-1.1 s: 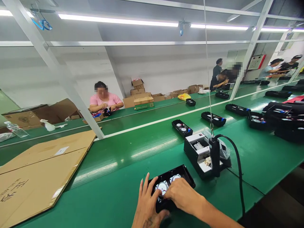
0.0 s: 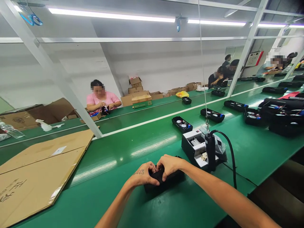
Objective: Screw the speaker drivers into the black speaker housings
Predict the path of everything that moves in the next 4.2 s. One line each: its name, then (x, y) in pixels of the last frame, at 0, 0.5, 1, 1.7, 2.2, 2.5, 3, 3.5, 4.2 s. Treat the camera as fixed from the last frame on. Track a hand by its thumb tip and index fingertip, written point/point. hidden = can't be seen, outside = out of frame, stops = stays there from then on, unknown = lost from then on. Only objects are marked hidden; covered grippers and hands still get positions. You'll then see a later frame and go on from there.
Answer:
black speaker housing with two drivers: (164, 177) (164, 177) (165, 175) (164, 174) (168, 180) (169, 184) (170, 177) (171, 176) (167, 178)
black corded electric screwdriver: (210, 151) (210, 151) (210, 151) (210, 151) (210, 151) (210, 146) (239, 145) (203, 160) (175, 168)
left hand: (159, 186)/(154, 177) (159, 183)/(152, 178) (159, 182)/(153, 178) (159, 180)/(154, 179) (162, 196)/(160, 192) (161, 198)/(163, 197) (163, 187)/(165, 190) (166, 188)/(168, 188) (168, 187)/(171, 183)
right hand: (163, 184)/(159, 176) (163, 184)/(158, 176) (160, 186)/(158, 176) (160, 184)/(159, 176) (174, 177)/(170, 168) (206, 151)/(210, 148) (218, 142)/(223, 141) (186, 162)/(188, 155) (162, 173)/(165, 167)

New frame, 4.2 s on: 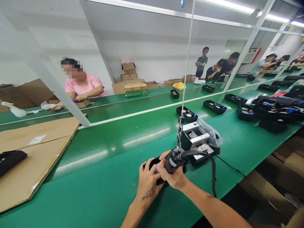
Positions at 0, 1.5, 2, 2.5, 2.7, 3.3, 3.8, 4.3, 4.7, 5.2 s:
black corded electric screwdriver: (172, 162) (224, 138) (223, 144) (228, 153) (222, 154) (208, 157) (210, 159) (201, 156) (198, 156) (192, 165)
left hand: (162, 179)/(165, 174) (164, 174)/(167, 168) (167, 175)/(168, 172) (180, 172)/(182, 173) (179, 177)/(176, 165) (171, 173)/(170, 168) (175, 175)/(173, 168) (165, 175)/(170, 172) stops
right hand: (158, 167)/(161, 161) (209, 136)/(214, 136) (211, 142)/(212, 138) (215, 148)/(215, 146) (208, 151)/(209, 149) (193, 156)/(195, 153) (194, 159)/(196, 156) (185, 157)/(187, 154) (181, 158)/(184, 155) (174, 165)/(178, 165)

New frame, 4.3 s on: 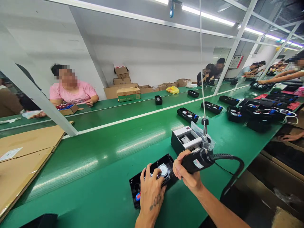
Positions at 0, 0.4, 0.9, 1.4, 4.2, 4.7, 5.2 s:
black speaker housing with two drivers: (153, 179) (151, 178) (150, 171) (151, 176) (130, 139) stops
black speaker housing with two drivers: (40, 222) (40, 222) (40, 222) (40, 222) hidden hidden (152, 188)
black corded electric screwdriver: (194, 162) (190, 162) (183, 171) (193, 164) (201, 150) stops
right hand: (177, 165)/(180, 161) (174, 166)/(177, 163) (167, 175)/(171, 174) (175, 166)/(178, 164) unknown

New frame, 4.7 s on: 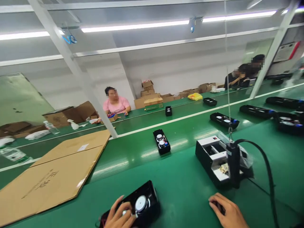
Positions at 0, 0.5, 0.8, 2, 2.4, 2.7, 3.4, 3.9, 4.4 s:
black speaker housing with two drivers: hidden (181, 188) (178, 190) (178, 192) (177, 183) (176, 182) (176, 182) (178, 184) (179, 186)
right hand: (209, 201)/(209, 203) (206, 195)/(203, 198) (177, 191)/(174, 193) (189, 203)/(182, 201) (177, 191)/(170, 185) (175, 187)/(169, 179) (172, 190)/(168, 181) (174, 193)/(170, 186) (177, 187)/(169, 179)

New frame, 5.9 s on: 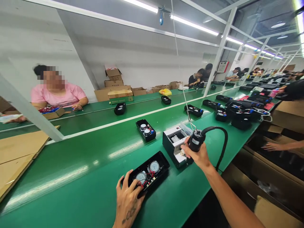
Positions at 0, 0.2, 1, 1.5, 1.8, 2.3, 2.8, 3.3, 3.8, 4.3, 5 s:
black corded electric screwdriver: (195, 142) (185, 158) (156, 168) (147, 175) (202, 142) (198, 151) (184, 157) (186, 158) (201, 160) (197, 160) (186, 160)
left hand: (142, 186)/(143, 190) (145, 188)/(145, 189) (145, 186)/(147, 185) (141, 184)/(144, 177) (142, 185)/(140, 178) (150, 180)/(154, 170) (150, 180)/(155, 171) (152, 178)/(155, 175) (158, 179)/(160, 179) (156, 178)/(153, 168) (152, 179)/(157, 176)
right hand: (182, 146)/(185, 143) (170, 162)/(172, 156) (136, 178)/(142, 173) (130, 186)/(138, 180) (184, 141)/(188, 139) (184, 152)/(186, 146) (168, 160)/(172, 155) (172, 159)/(174, 154) (189, 158)/(190, 155) (183, 160)/(185, 157) (171, 161)/(173, 157)

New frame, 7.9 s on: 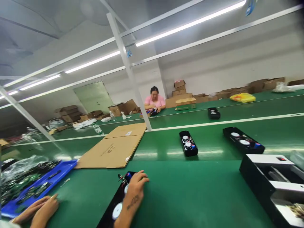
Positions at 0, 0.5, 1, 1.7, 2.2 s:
black speaker housing with two drivers: (119, 204) (150, 197) (178, 191) (211, 202) (211, 202)

